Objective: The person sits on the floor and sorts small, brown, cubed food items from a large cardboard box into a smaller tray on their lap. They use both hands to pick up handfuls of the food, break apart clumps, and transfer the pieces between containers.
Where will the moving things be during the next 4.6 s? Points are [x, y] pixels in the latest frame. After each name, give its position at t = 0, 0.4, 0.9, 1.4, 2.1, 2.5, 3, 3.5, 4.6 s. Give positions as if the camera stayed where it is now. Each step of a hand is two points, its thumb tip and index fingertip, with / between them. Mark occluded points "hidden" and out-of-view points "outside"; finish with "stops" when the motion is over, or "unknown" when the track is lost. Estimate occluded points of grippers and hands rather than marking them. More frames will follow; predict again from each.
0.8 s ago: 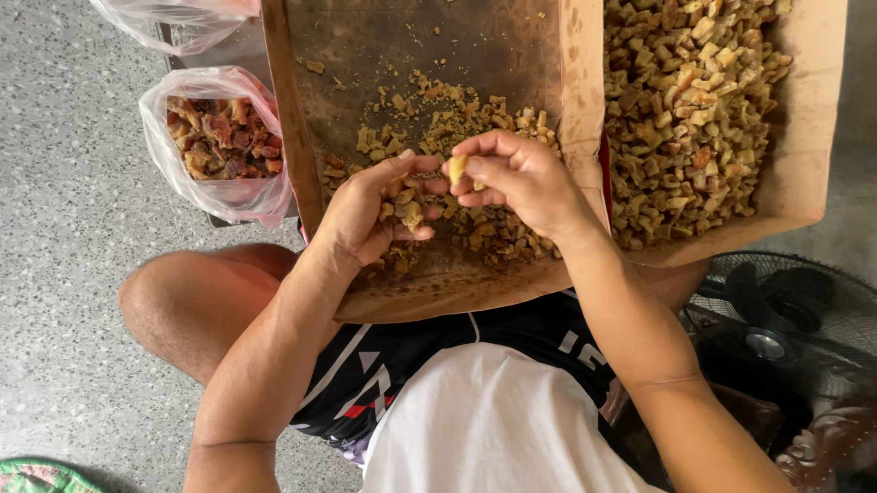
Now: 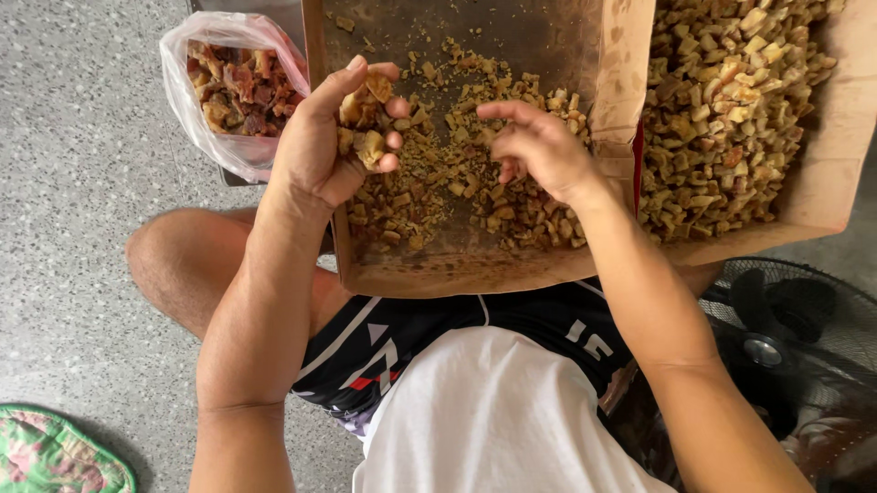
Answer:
right hand: [496, 150]/[481, 137] [467, 197]/[486, 181] [421, 201]/[428, 188] [432, 193]/[419, 185] [437, 204]/[437, 192] [420, 210]/[428, 206] [426, 231]/[426, 214] [402, 196]/[416, 198] [381, 227]/[368, 219]

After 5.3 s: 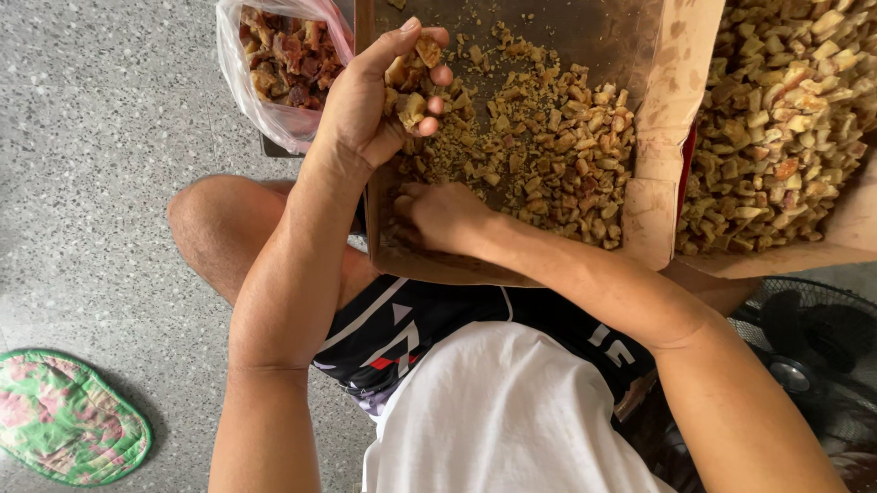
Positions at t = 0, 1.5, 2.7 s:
left hand: [404, 24]/[440, 41] outside [418, 223]/[417, 209]
right hand: [404, 227]/[404, 214] [783, 149]/[781, 116] [496, 181]/[491, 185]

